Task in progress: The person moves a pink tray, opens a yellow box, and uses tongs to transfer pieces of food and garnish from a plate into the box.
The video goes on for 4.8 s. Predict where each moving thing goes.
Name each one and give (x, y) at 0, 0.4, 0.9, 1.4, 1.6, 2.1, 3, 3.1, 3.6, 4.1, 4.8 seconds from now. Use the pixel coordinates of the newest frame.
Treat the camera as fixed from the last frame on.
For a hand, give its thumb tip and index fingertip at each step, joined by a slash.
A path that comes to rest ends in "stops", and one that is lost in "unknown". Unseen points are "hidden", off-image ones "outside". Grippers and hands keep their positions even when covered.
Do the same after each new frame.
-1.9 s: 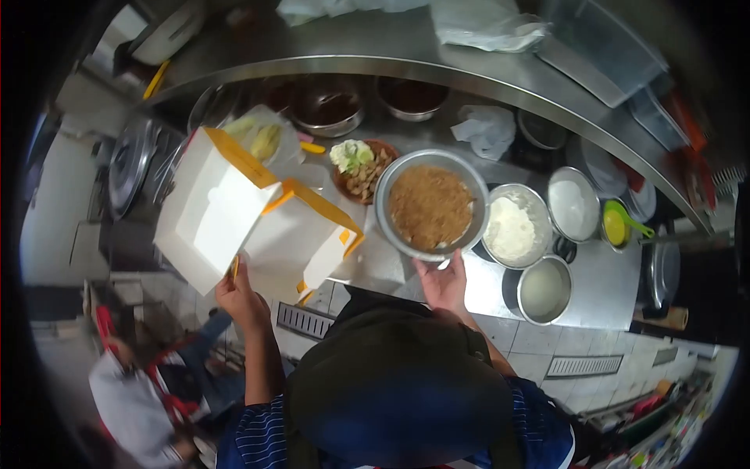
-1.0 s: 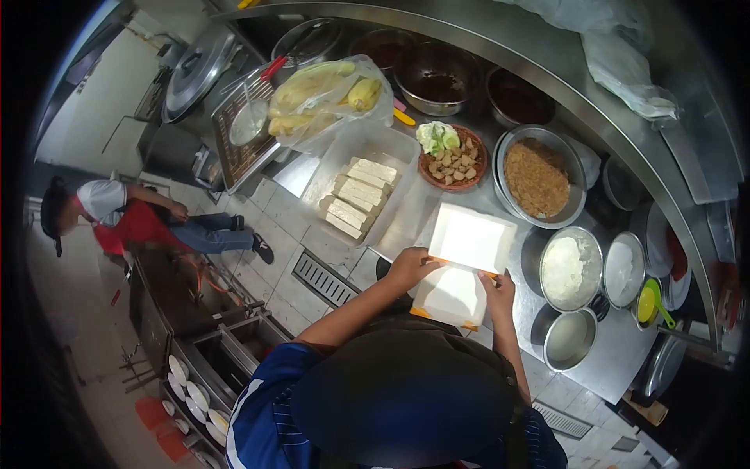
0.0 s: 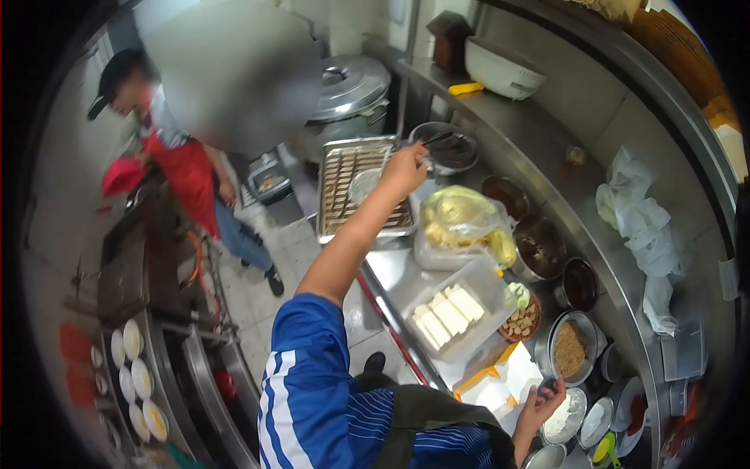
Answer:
metal tongs with red handle: (393, 148) (431, 158) (403, 159) (547, 359) (540, 359) (526, 346) (491, 410) (497, 412) (491, 445) (515, 420) (525, 351)
left hand: (422, 169)/(423, 157) (415, 150)/(411, 150) (385, 173)/(386, 171) (493, 408)/(502, 395) (482, 415)/(476, 410) (460, 408)/(458, 402) (458, 397)/(462, 382) (460, 397)/(464, 380) (464, 398)/(471, 381) (460, 399)/(467, 384) (445, 397)/(449, 388)
right hand: (533, 392)/(558, 381) (521, 422)/(544, 423) (512, 383)/(519, 376) (532, 367)/(537, 360) (533, 374)/(545, 364) (522, 358)/(534, 352) (483, 429)/(487, 427) (488, 429)/(490, 428) (487, 452)/(490, 448) (513, 425)/(512, 421) (518, 350)/(523, 348)

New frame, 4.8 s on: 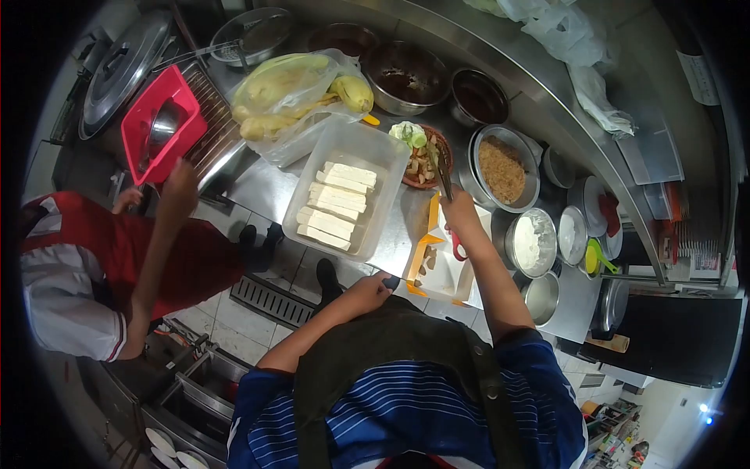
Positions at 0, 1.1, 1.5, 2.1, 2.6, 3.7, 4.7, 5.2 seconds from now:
metal tongs with red handle: (449, 197) (466, 224) (453, 201) (467, 213) (455, 202) (461, 220) (454, 210) (444, 211)
left hand: (391, 292)/(390, 278) (401, 279)/(400, 261) (381, 283)/(382, 265) (393, 282)/(397, 268) (389, 287)/(393, 273) (393, 283)/(399, 268) (394, 287)/(401, 272) (387, 285)/(394, 270)
right hand: (440, 199)/(446, 194) (471, 248)/(481, 226) (449, 215)/(455, 200) (464, 224)/(477, 208) (451, 212)/(460, 203) (461, 234)/(474, 216) (452, 219)/(453, 213) (444, 220)/(451, 205)

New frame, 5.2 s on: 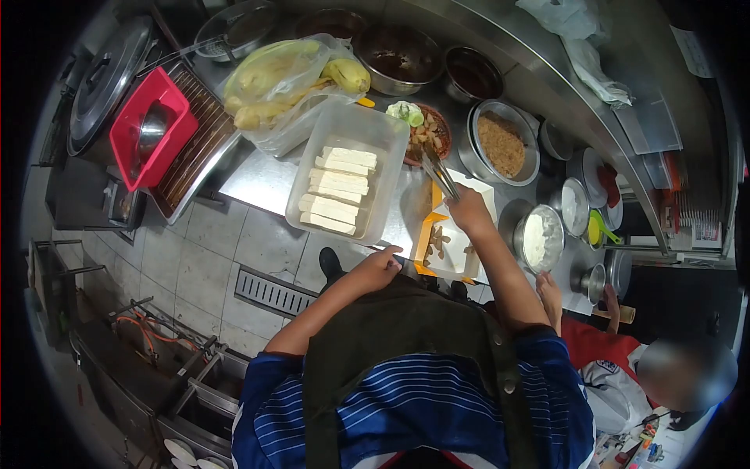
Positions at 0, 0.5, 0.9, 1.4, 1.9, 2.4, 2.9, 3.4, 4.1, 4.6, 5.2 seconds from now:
metal tongs with red handle: (448, 188) (474, 197) (468, 271) (494, 281) (488, 285) (469, 284) (480, 238) (459, 160) (468, 168) (462, 164) (492, 260)
left hand: (396, 267)/(402, 252) (394, 266)/(401, 251) (396, 264)/(404, 250) (407, 265)/(412, 248) (422, 271)/(423, 249) (420, 273)/(422, 251) (413, 273)/(416, 252) (389, 278)/(395, 258) (395, 277)/(400, 259) (394, 277)/(400, 259) (388, 272)/(394, 256)
right hand: (449, 196)/(454, 182) (474, 209)/(472, 210) (477, 292)/(474, 288) (492, 301)/(490, 299) (484, 300)/(492, 290) (472, 300)/(478, 284) (478, 266)/(488, 245) (462, 177)/(460, 163) (477, 182)/(471, 168) (469, 176)/(462, 162) (506, 278)/(502, 261)

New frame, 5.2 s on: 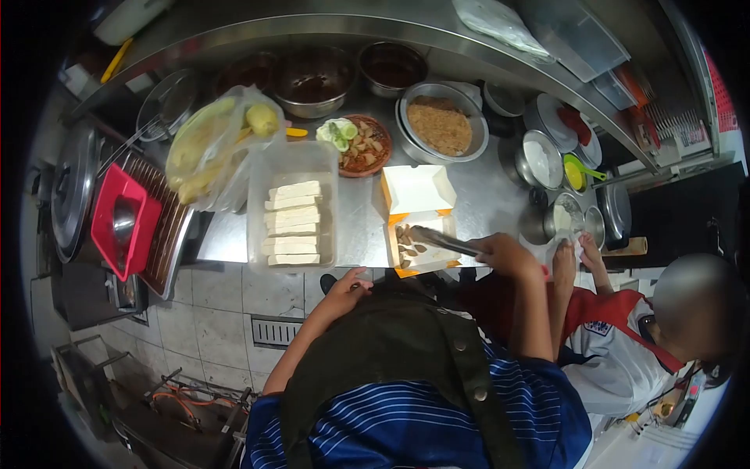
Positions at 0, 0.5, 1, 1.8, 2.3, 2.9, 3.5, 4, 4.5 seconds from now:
metal tongs with red handle: (459, 245) (460, 252) (389, 174) (463, 244) (481, 265) (473, 258) (405, 176) (393, 169) (447, 225)
left hand: (363, 287)/(366, 269) (376, 277)/(379, 258) (374, 279)/(378, 260) (383, 272)/(385, 256) (390, 270)/(385, 251) (392, 277)/(388, 259) (373, 284)/(368, 263) (366, 280)/(363, 259) (373, 265)/(374, 243)
right hand: (480, 259)/(471, 242) (477, 266)/(472, 252) (401, 190)/(402, 177) (480, 261)/(473, 245) (484, 282)/(486, 273) (485, 279)/(485, 262) (416, 194)/(422, 173) (408, 184)/(409, 175) (470, 249)/(469, 233)

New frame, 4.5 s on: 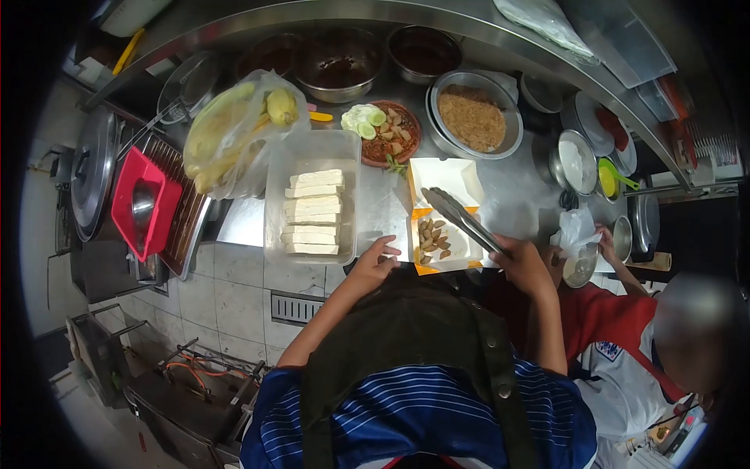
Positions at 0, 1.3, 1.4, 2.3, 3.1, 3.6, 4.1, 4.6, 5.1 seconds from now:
metal tongs with red handle: (471, 227) (490, 211) (461, 187) (471, 215) (489, 254) (476, 268) (478, 269) (465, 267) (428, 169)
left hand: (392, 260)/(395, 238) (439, 219)/(427, 201) (431, 248)/(424, 231) (401, 270)/(409, 256) (419, 267)/(412, 237) (418, 272)/(414, 241) (418, 273)/(417, 243) (418, 271)/(417, 241) (410, 273)/(407, 241)
right hand: (492, 256)/(494, 238) (501, 238)/(510, 213) (475, 211)/(482, 188) (489, 242)/(487, 230) (500, 289)/(502, 261) (481, 298)/(487, 273) (484, 300)/(490, 274) (477, 300)/(481, 274) (438, 193)/(443, 172)

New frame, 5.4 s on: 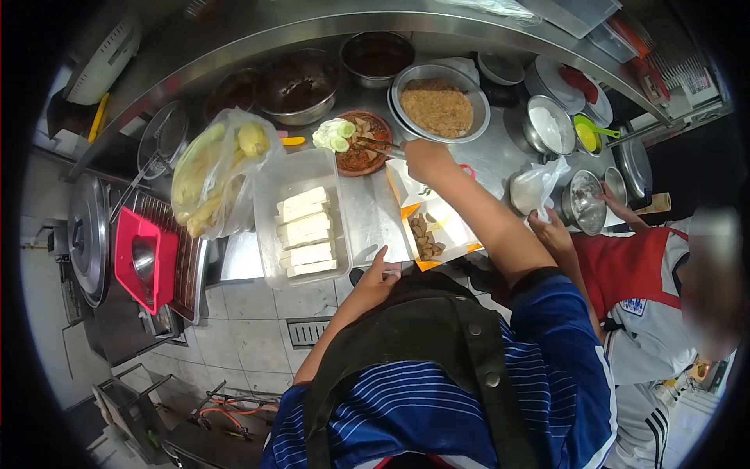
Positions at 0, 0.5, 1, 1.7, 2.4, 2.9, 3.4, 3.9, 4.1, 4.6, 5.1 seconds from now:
metal tongs with red handle: (396, 150) (406, 132) (476, 234) (415, 153) (397, 133) (397, 135) (395, 135) (391, 133) (396, 128) (420, 153) (444, 146)
right hand: (415, 162)/(414, 159) (430, 138)/(424, 132) (503, 245)/(492, 230) (437, 162)/(432, 154) (418, 134)/(418, 132) (416, 138)/(416, 135) (415, 135)/(414, 130) (409, 136)/(411, 132) (417, 127)/(418, 126) (441, 158)/(438, 155) (467, 150)/(464, 145)

